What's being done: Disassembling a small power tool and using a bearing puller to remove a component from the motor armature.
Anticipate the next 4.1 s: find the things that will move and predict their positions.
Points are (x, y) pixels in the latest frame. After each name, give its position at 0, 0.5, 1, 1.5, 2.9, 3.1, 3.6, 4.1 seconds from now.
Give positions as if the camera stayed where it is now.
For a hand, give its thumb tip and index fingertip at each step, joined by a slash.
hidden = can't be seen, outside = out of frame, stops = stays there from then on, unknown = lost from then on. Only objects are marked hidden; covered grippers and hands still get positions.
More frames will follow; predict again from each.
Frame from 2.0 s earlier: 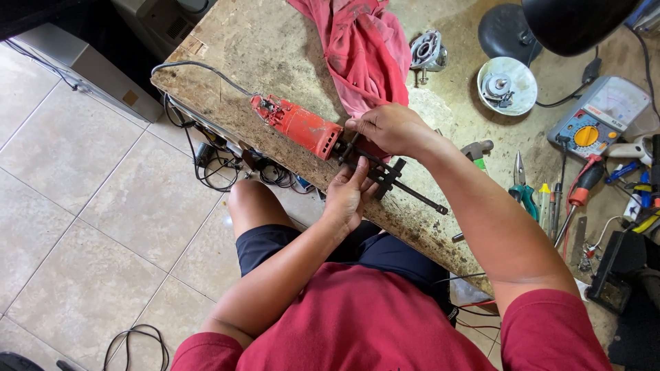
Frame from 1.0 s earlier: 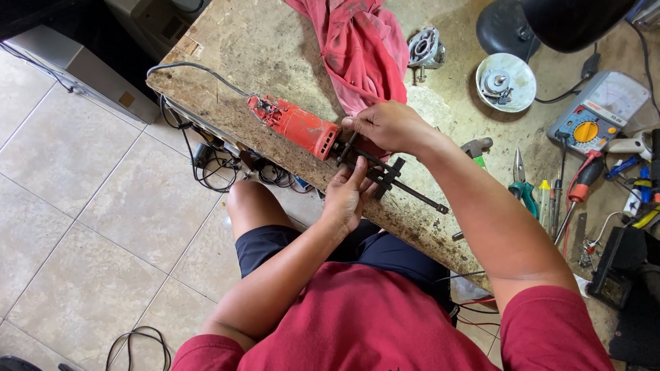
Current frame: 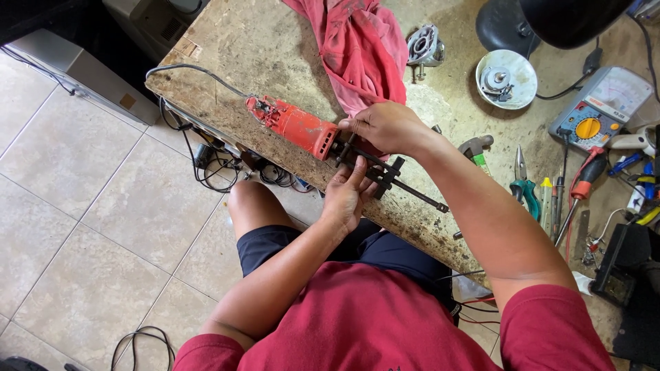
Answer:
right hand: (335, 118)/(350, 133) (348, 123)/(356, 131) (350, 127)/(355, 131) (345, 125)/(355, 134) (345, 126)/(355, 137) (348, 129)/(356, 136) (348, 127)/(353, 136) (351, 132)/(354, 135)

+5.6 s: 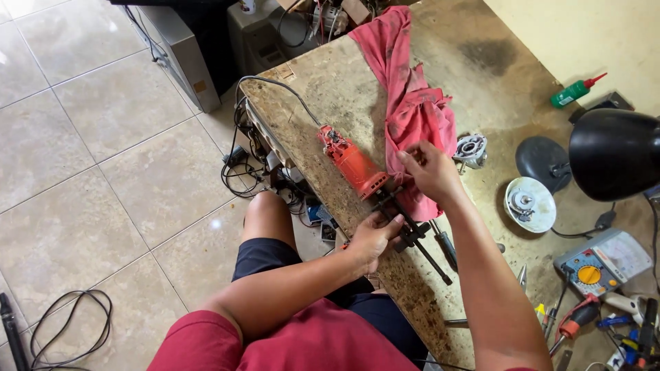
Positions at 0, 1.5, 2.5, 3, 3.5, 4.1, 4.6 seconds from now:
red power tool motor body: (353, 164) (402, 148) (406, 151) (400, 149) (399, 153) (401, 152) (414, 148)
black metal bearing puller: (407, 229) (389, 229) (390, 232) (390, 231) (402, 232) (400, 230) (396, 229)
red cloth rag: (412, 108) (430, 105) (473, 131) stops
white bowl of metal parts: (530, 204) (530, 204) (527, 200) (523, 178) stops
silver metal gear housing: (470, 150) (494, 137) (512, 132) stops
left hand: (405, 214)/(397, 212) (392, 211)/(394, 209) (394, 211)/(393, 209) (373, 205)/(371, 203) (410, 212)/(393, 213) (404, 213)/(396, 213) (403, 206)/(403, 211)
right hand: (394, 162)/(399, 156) (445, 143)/(438, 138) (514, 218)/(548, 184) (462, 182)/(465, 174) (419, 187)/(414, 192) (420, 183)/(412, 201) (418, 184)/(409, 202)

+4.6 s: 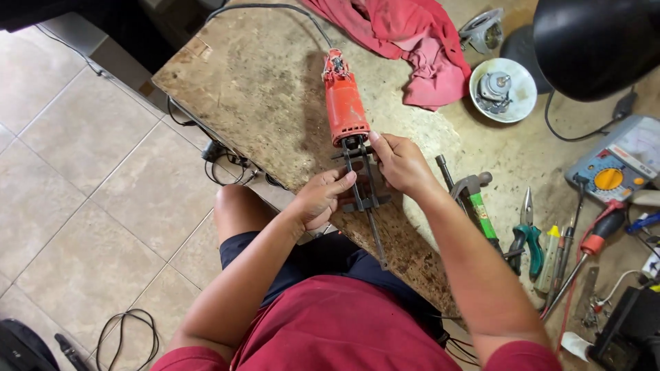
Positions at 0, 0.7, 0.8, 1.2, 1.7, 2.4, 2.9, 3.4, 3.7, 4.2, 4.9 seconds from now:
left hand: (360, 168)/(364, 173) (360, 168)/(367, 168) (360, 168)/(366, 168) (361, 167)/(366, 167) (359, 168)/(363, 170) (356, 167)/(361, 171) (346, 169)/(355, 177) (360, 169)/(367, 167) (354, 168)/(362, 166) (357, 168)/(365, 162) (359, 164)/(364, 159)
right hand: (376, 136)/(373, 158) (375, 135)/(369, 146) (376, 132)/(368, 144) (382, 130)/(376, 145) (386, 134)/(377, 146) (398, 140)/(380, 155) (420, 131)/(403, 147) (389, 149)/(385, 147) (387, 136)/(383, 149) (390, 132)/(385, 152) (387, 131)/(383, 146)

